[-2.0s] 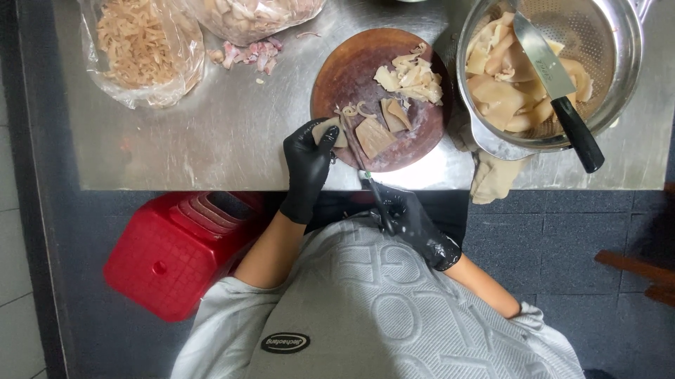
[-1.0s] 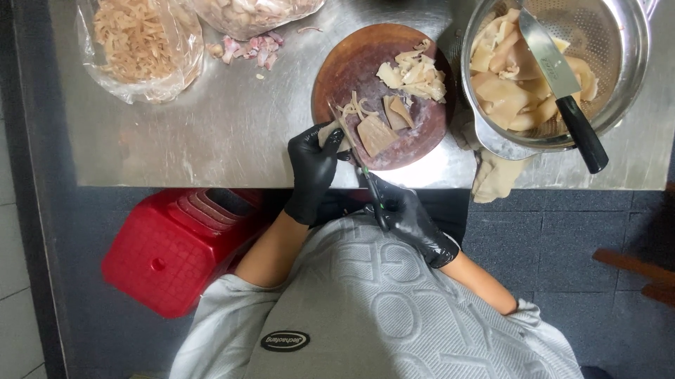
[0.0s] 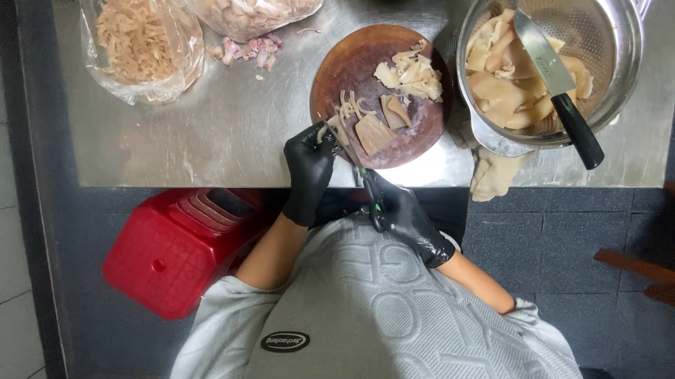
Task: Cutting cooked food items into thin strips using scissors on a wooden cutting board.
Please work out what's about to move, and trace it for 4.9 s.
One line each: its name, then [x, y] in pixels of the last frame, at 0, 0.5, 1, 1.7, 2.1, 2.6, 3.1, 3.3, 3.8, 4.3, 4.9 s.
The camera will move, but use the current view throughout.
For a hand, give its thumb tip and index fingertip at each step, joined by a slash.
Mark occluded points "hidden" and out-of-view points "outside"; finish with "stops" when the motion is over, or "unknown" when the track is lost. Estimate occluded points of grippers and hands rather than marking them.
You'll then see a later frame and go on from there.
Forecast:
left hand: [333, 130]/[340, 128] [331, 131]/[338, 139] [336, 131]/[345, 142] [334, 128]/[333, 124] [342, 134]/[345, 134] [337, 133]/[345, 141] [341, 137]/[346, 148] [332, 133]/[341, 140] [338, 136]/[345, 144] [341, 138]/[341, 150] [341, 139]/[336, 143]
right hand: [363, 211]/[365, 182] [360, 208]/[358, 198] [358, 204]/[365, 199] [363, 211]/[363, 187] [363, 210]/[362, 191] [361, 212]/[361, 194] [366, 203]/[367, 200] [371, 210]/[370, 192] [364, 211]/[366, 191] stops

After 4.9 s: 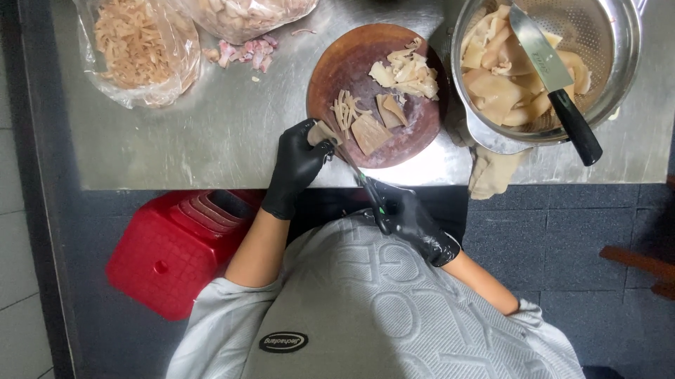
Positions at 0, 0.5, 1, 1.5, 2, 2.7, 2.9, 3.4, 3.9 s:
beige slice of cooked skin: [323, 134] [322, 135] [331, 142] [333, 140] [335, 137] [334, 138] [333, 137] [337, 137] [338, 134]
left hand: [338, 139]/[333, 143] [337, 135]/[338, 132] [341, 135]/[336, 128] [338, 129]/[339, 126] [341, 129]/[346, 128] [340, 132]/[341, 127] [339, 133]/[339, 127] [328, 127]/[335, 130] [328, 134]/[337, 131]
right hand: [360, 208]/[362, 191] [378, 205]/[378, 190] [351, 210]/[354, 179] [361, 215]/[366, 203] [361, 200]/[367, 204] [373, 194]/[372, 191] [365, 203]/[367, 193] [362, 209]/[362, 199] [362, 207]/[363, 193]

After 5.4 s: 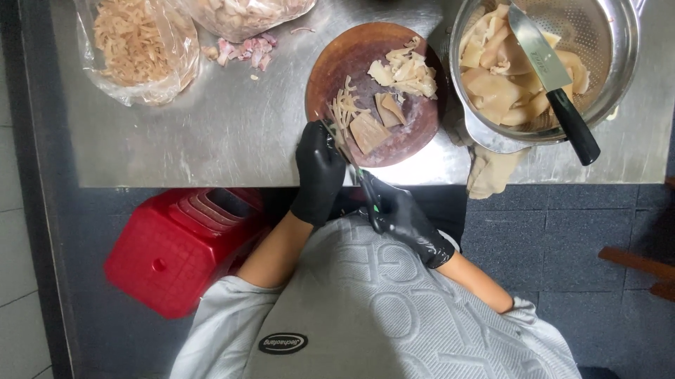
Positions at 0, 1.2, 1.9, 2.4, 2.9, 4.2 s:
right hand: [360, 213]/[362, 193] [349, 200]/[351, 187] [356, 201]/[352, 183] [355, 195]/[359, 199] [356, 205]/[359, 183] [367, 210]/[370, 204]

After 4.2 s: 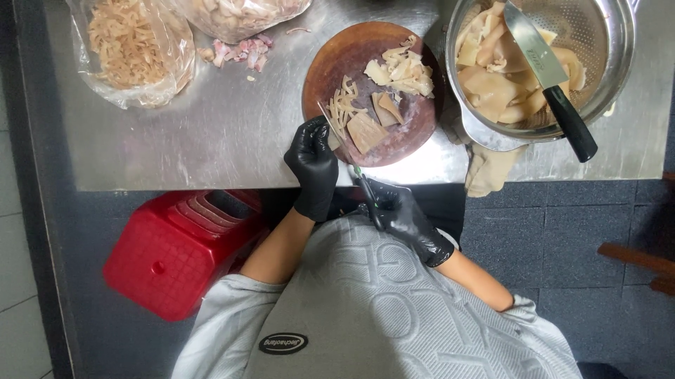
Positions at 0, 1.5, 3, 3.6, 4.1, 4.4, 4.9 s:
left hand: [319, 125]/[324, 122] [323, 123]/[326, 119] [334, 126]/[329, 123] [328, 124]/[317, 117] [337, 131]/[326, 126] [333, 128]/[327, 123] [331, 123]/[329, 119]
right hand: [365, 209]/[367, 203] [366, 216]/[365, 207] [365, 205]/[364, 200] [364, 209]/[363, 203] [357, 205]/[355, 194] stops

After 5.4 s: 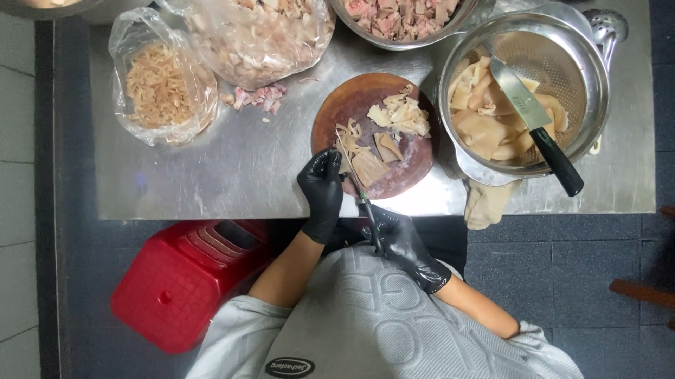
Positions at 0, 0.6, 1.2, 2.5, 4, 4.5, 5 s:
black-handled kitchen scissors: [362, 196] [354, 197] [360, 199] [359, 196] [248, 353] [343, 200] [341, 216]
beige slice of cooked skin: [344, 165] [341, 168] [341, 162] [341, 164] hidden [326, 170] [319, 174]
right hand: [360, 225]/[357, 216] [362, 232]/[360, 215] [387, 240]/[393, 224] [352, 228]/[355, 216] [268, 359]/[238, 334] [344, 279]/[331, 257] [334, 256]/[338, 236]

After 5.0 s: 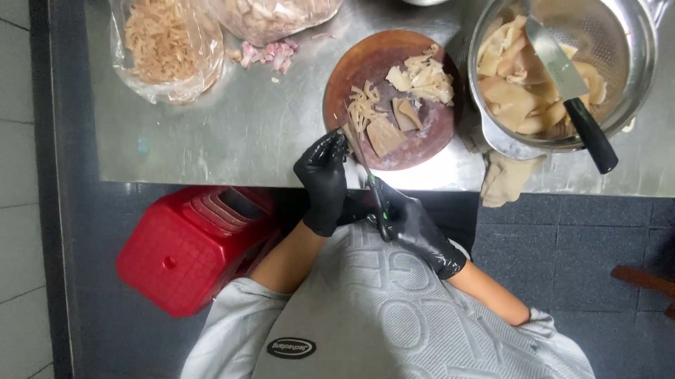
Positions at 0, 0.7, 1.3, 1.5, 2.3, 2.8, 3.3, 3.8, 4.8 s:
black-handled kitchen scissors: [370, 179] [375, 175] [376, 175] [376, 174] [380, 176] [387, 179] [376, 179] stops
left hand: [340, 138]/[336, 130] [352, 144]/[347, 135] [356, 141]/[354, 135] [354, 141]/[353, 135] [355, 136]/[359, 145] [351, 134]/[356, 136] [351, 143]/[355, 140] [354, 144]/[356, 139] [357, 145]/[360, 147]
right hand: [362, 218]/[365, 199] [369, 216]/[372, 196] [366, 217]/[375, 200] [369, 217]/[376, 198] [382, 214]/[382, 201] [391, 223]/[389, 202] [382, 219]/[381, 200] [383, 221]/[383, 204] [372, 220]/[375, 205]

